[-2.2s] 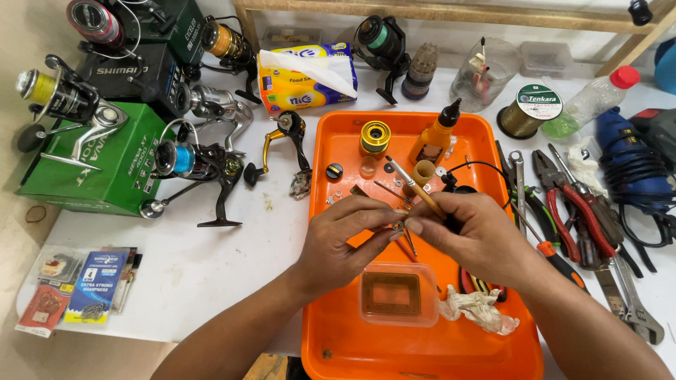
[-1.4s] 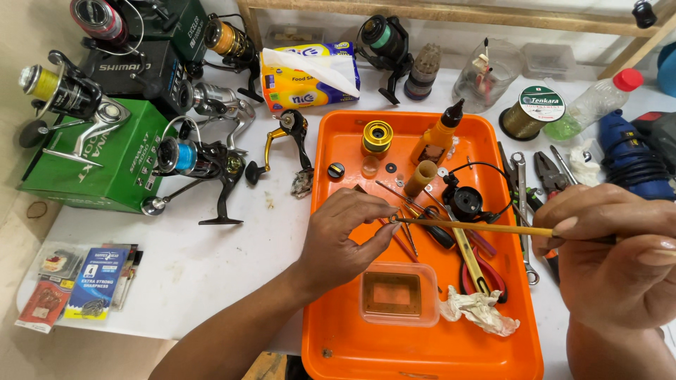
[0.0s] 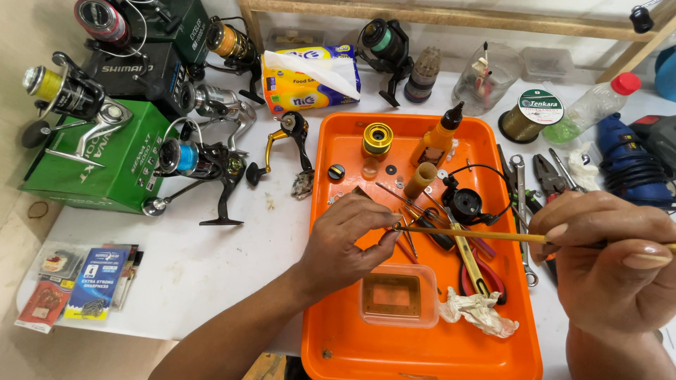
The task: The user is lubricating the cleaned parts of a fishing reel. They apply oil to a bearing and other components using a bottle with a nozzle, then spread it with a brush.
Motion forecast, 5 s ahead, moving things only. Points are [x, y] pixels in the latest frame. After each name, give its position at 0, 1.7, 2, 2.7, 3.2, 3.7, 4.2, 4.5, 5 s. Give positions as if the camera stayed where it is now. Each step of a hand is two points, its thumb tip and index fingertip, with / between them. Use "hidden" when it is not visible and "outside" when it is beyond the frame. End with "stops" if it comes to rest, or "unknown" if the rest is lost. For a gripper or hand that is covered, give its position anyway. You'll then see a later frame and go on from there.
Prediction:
long wooden-handled paintbrush: [518, 237] [593, 183] [607, 164] [549, 148] [520, 152] [477, 120] [472, 135] [472, 138] [474, 141]
small metal bearing: [394, 228] [393, 219] [382, 207] [351, 194] [368, 210] [377, 222] [355, 194] [363, 200] [372, 210]
left hand: [397, 225]/[395, 222] [392, 220]/[391, 215] [384, 211]/[381, 204] [357, 198]/[355, 186] [372, 214]/[371, 207] [383, 225]/[379, 216] [360, 199]/[357, 192] [367, 205]/[370, 194] [375, 215]/[376, 203]
right hand: [647, 249]/[558, 238] [633, 212]/[625, 229] [670, 114]/[634, 147] [599, 190]/[539, 160] [559, 195]/[536, 190] [499, 153]/[491, 146] [488, 159]/[482, 146] [489, 161]/[482, 150] [495, 163]/[489, 148]

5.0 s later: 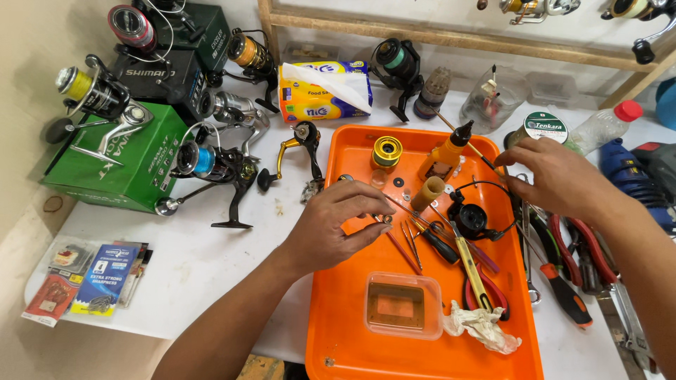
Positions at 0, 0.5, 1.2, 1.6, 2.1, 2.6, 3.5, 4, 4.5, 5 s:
small metal bearing: [387, 220] [368, 235] hidden hidden [368, 235] [368, 235] [368, 235] [368, 235] [368, 235] [408, 227]
crumpled stained tissue: [482, 327] [482, 327] [488, 297] [415, 226] [377, 218] [401, 228] [482, 341] stops
left hand: [390, 225]/[391, 213] [366, 234]/[364, 231] [358, 229]/[355, 236] [408, 241]/[422, 204] [387, 217]/[386, 205] [393, 224]/[398, 225] [406, 268]/[409, 250] [375, 207]/[369, 206] [359, 188]/[353, 186] [353, 185]/[355, 173]
right hand: [504, 181]/[498, 167] [475, 297]/[475, 287] [501, 301]/[502, 290] [434, 228]/[436, 224] [407, 220]/[405, 201] [435, 241]/[432, 210] [484, 319]/[471, 295] [424, 286]/[414, 276] [409, 241]/[408, 237] [376, 240]/[372, 228]

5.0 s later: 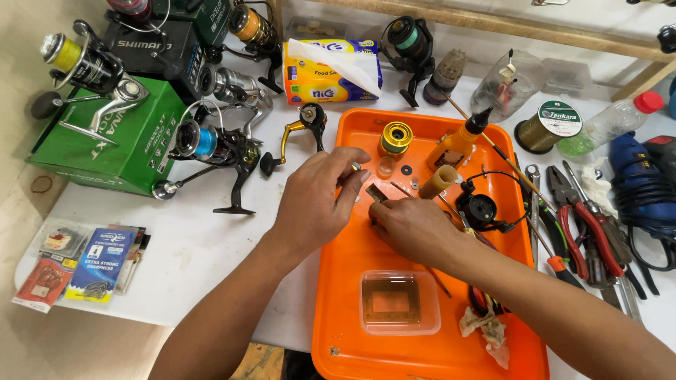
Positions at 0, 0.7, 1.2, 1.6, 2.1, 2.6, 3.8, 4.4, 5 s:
small metal bearing: [418, 217] [489, 203] [507, 201] [491, 206] [477, 212] hidden [392, 236] [392, 236] hidden
black reel rotor with bail wire: [480, 209] [480, 209] [480, 209] [480, 209] [480, 209] [480, 209] [485, 210] [497, 215] [433, 248]
left hand: [363, 171]/[366, 159] [392, 200]/[392, 185] [377, 208]/[387, 208] [356, 201]/[393, 192] [397, 209]/[398, 208] [358, 189]/[376, 187] [380, 188]/[378, 191] [424, 251]/[426, 190] [435, 271]/[448, 233]
right hand: [381, 228]/[377, 217] [488, 211]/[493, 207] [500, 207]/[509, 206] [487, 211]/[493, 206] [471, 213]/[474, 206] [421, 237]/[430, 228] [503, 175]/[497, 175] [547, 188]/[528, 185] [483, 218]/[465, 215]

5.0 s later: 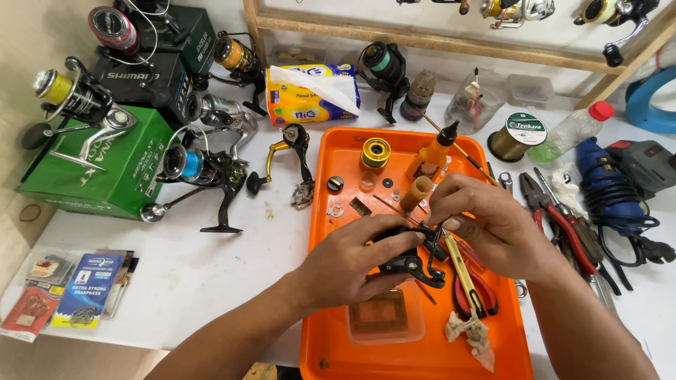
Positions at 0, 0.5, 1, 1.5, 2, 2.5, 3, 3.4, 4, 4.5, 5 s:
black reel rotor with bail wire: [401, 251] [407, 249] [394, 241] [404, 252] [396, 249] [395, 251] [405, 254] [405, 270] [408, 268] [403, 263] [395, 244]
left hand: [411, 275]/[420, 239] [410, 278]/[416, 247] [407, 253]/[411, 241] [410, 276]/[408, 237] [404, 250]/[397, 227] [406, 251]/[396, 228] [410, 275]/[418, 238] [411, 292]/[422, 267] [416, 308]/[424, 245] [414, 310]/[410, 241] [400, 265]/[397, 214]
right hand: [448, 222]/[434, 221] [460, 268]/[436, 216] [451, 248]/[449, 216] [449, 208]/[448, 190] [421, 247]/[420, 246] [396, 285]/[413, 274] [440, 201]/[430, 211] [428, 211]/[423, 233] [416, 211]/[408, 225] [453, 220]/[443, 214] [445, 231]/[450, 209]

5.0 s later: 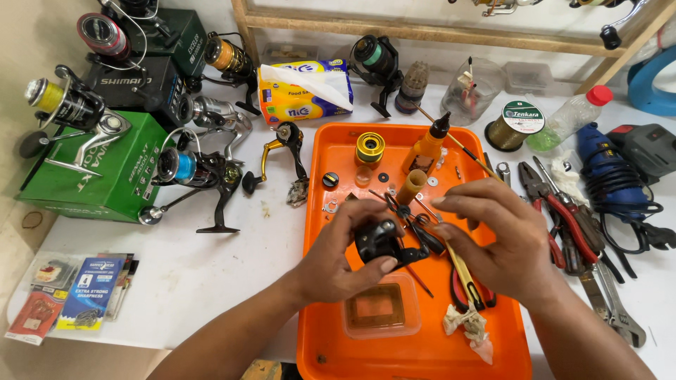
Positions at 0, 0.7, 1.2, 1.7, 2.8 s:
crumpled stained tissue: [469, 328] [463, 332] [420, 242] [401, 245] [450, 321]
black reel rotor with bail wire: [380, 242] [374, 240] [378, 250] [371, 223] [336, 199]
left hand: [390, 262]/[386, 211] [393, 257]/[380, 201] [397, 264]/[382, 215] [396, 244]/[383, 228] [335, 183]/[334, 143]
right hand: [435, 226]/[438, 204] [463, 336]/[478, 333] [436, 245]/[442, 234] [404, 238]/[401, 245] [403, 242]/[408, 235]

